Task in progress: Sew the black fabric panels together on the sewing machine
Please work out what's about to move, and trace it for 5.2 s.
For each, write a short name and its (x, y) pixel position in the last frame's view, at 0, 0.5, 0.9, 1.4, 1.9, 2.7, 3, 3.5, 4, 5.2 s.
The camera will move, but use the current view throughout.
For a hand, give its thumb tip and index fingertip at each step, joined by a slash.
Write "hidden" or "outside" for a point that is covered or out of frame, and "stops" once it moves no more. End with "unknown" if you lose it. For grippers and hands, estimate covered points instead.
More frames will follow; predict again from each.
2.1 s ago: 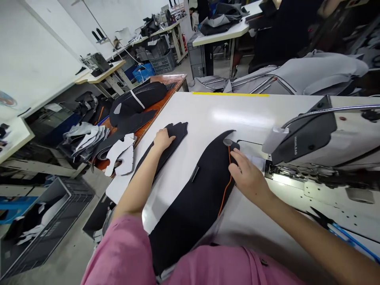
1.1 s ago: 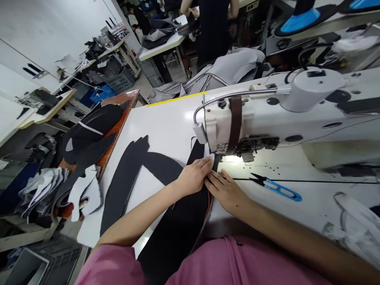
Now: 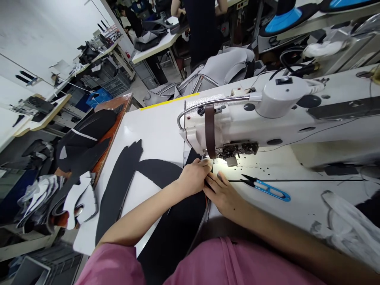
large black panel with orange piping: (181, 220) (183, 219) (182, 217) (181, 214) (183, 209) (183, 193) (184, 161) (185, 152) (183, 144) (174, 138)
curved black fabric strip: (165, 173) (166, 173) (170, 173) (177, 173) (176, 174) (193, 167) (195, 157) (190, 138) (183, 126) (171, 127)
left hand: (202, 175)/(209, 172) (204, 175)/(208, 171) (209, 172)/(208, 169) (211, 174)/(208, 173) (208, 173)/(208, 171) (209, 175)/(210, 172) (206, 177)/(210, 169) (206, 172)/(210, 170) (201, 164)/(208, 164) (202, 155)/(202, 158)
right hand: (213, 192)/(200, 183) (215, 190)/(204, 180) (213, 195)/(211, 197) (212, 198)/(207, 191) (214, 194)/(207, 183) (212, 184)/(209, 178) (217, 197)/(211, 198) (211, 196)/(211, 183) (210, 203)/(203, 188) (192, 187)/(191, 165)

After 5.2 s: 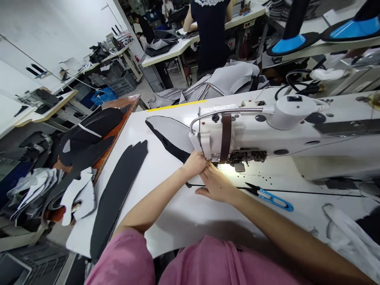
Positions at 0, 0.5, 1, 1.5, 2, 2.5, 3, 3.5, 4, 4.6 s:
large black panel with orange piping: (178, 141) (165, 144) (169, 149) (173, 174) (189, 172) (199, 166) (197, 167) (200, 171) (200, 171) (200, 164)
curved black fabric strip: (176, 131) (164, 134) (168, 140) (180, 152) hidden hidden hidden hidden hidden hidden
small black and white fabric piece: hidden (59, 206) (76, 193) (76, 189) (184, 167) (196, 158) (195, 158) (202, 173) (202, 176) (203, 169)
left hand: (205, 159)/(205, 162) (93, 177)/(94, 173) (66, 204)/(71, 194) (98, 180)/(102, 171) (205, 166)/(201, 156) (207, 162)/(208, 161) (207, 163)/(208, 161) (211, 184)/(216, 181) (210, 189)/(217, 180) (210, 179)/(215, 176)
right hand: (194, 191)/(194, 169) (174, 175)/(167, 162) (153, 138)/(155, 134) (186, 178)/(179, 181) (214, 188)/(207, 184) (217, 181)/(213, 177) (219, 181)/(213, 174) (219, 199)/(211, 189) (220, 203)/(212, 192) (216, 195)/(210, 181)

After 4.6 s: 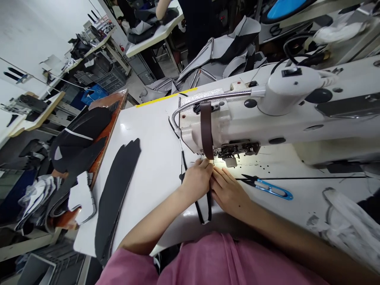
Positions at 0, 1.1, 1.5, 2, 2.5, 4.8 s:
large black panel with orange piping: (195, 158) (192, 150) (191, 145) (188, 140) (172, 148) (190, 151)
small black and white fabric piece: (199, 164) (202, 164) (203, 163) (199, 162) (206, 170) hidden
left hand: (206, 173)/(212, 170) (203, 169)/(211, 166) (204, 168)/(211, 161) (197, 159)/(198, 157) (204, 173)/(207, 167) (197, 162)/(199, 165)
right hand: (214, 189)/(207, 176) (212, 189)/(206, 174) (225, 173)/(221, 165) (218, 174)/(210, 168) (222, 178)/(212, 177) unknown

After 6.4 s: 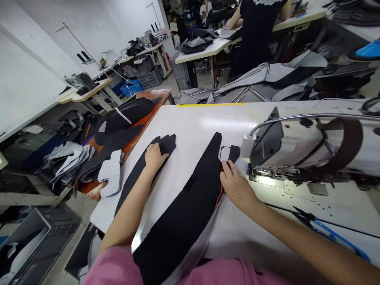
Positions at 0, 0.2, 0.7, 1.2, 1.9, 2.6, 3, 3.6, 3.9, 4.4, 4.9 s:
large black panel with orange piping: (187, 206) (184, 206) (209, 232) (219, 232) (222, 233) (224, 231) (224, 231) (222, 224) (219, 216) (220, 201) (228, 171)
curved black fabric strip: (144, 168) (144, 174) (193, 185) (203, 178) (206, 176) (206, 176) (213, 177) (218, 179) (215, 180) (234, 180) (241, 168)
left hand: (167, 154)/(159, 144) (176, 151)/(177, 143) (241, 194)/(249, 186) (246, 188)/(253, 187) (251, 187)/(253, 186) (253, 189)/(251, 186) (255, 187)/(252, 186) (257, 191)/(252, 186) (256, 188)/(251, 185) (255, 194)/(255, 188) (255, 196)/(257, 187)
right hand: (229, 177)/(224, 177) (224, 175)/(219, 168) (249, 212)/(237, 199) (252, 212)/(240, 199) (256, 209)/(244, 197) (259, 209)/(250, 195) (258, 211)/(254, 213) (258, 216)/(252, 201) (255, 207)/(249, 195) (255, 209)/(250, 198) (271, 222)/(256, 216)

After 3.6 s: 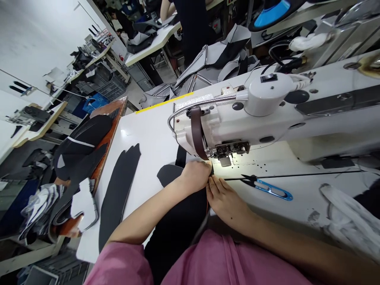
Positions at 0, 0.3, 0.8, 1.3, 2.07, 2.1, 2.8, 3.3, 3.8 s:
large black panel with orange piping: (183, 214) (180, 208) (180, 194) (181, 165) (181, 152) (181, 152) (178, 143) (169, 142) (165, 146)
curved black fabric strip: (175, 175) (173, 177) (189, 171) (192, 158) (185, 136) (186, 136) (176, 126) (166, 131) (162, 135)
left hand: (208, 173)/(206, 170) (207, 171)/(205, 169) (205, 177)/(208, 171) (206, 178)/(209, 169) (203, 169)/(206, 169) (203, 169)/(206, 169) (202, 160)/(204, 161) (199, 157)/(201, 159) (204, 158)/(204, 160)
right hand: (213, 194)/(207, 183) (210, 187)/(205, 179) (211, 189)/(207, 180) (219, 196)/(210, 195) (205, 205)/(206, 183) (205, 206)/(206, 183) (205, 197)/(196, 179) (192, 188)/(192, 167) (195, 182)/(192, 170)

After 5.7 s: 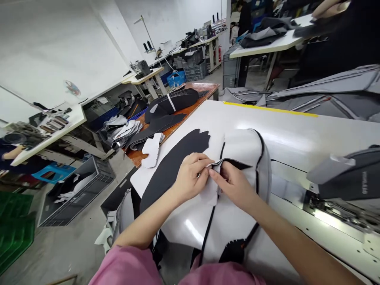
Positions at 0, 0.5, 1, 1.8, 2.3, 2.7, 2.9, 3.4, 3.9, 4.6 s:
large black panel with orange piping: (237, 194) (237, 194) (237, 194) (237, 194) (244, 197) (265, 197) (272, 193) (283, 192) (289, 194) (294, 198)
curved black fabric strip: (265, 170) (265, 170) (265, 170) (265, 170) (271, 178) hidden hidden hidden hidden hidden
small black and white fabric piece: (214, 165) (212, 160) (218, 162) (105, 138) (231, 191) (274, 192) (284, 191) (292, 196) (297, 200) (316, 203)
small black and white fabric piece: (229, 165) (231, 165) (229, 178) (147, 156) stops
left hand: (210, 167)/(217, 164) (215, 168)/(219, 165) (218, 170)/(219, 173) (118, 147)/(115, 152) (235, 189)/(242, 189) (290, 196)/(282, 190) (296, 189)/(293, 187) (311, 209)/(299, 200) (319, 206)/(311, 206) (314, 203)/(302, 199)
right hand: (211, 168)/(219, 176) (235, 175)/(227, 174) (233, 178)/(243, 187) (164, 166)/(160, 163) (260, 235)/(252, 234) (296, 226)/(283, 219) (301, 236)/(291, 225) (318, 234)/(305, 231) (327, 236)/(312, 233) (319, 238)/(309, 221)

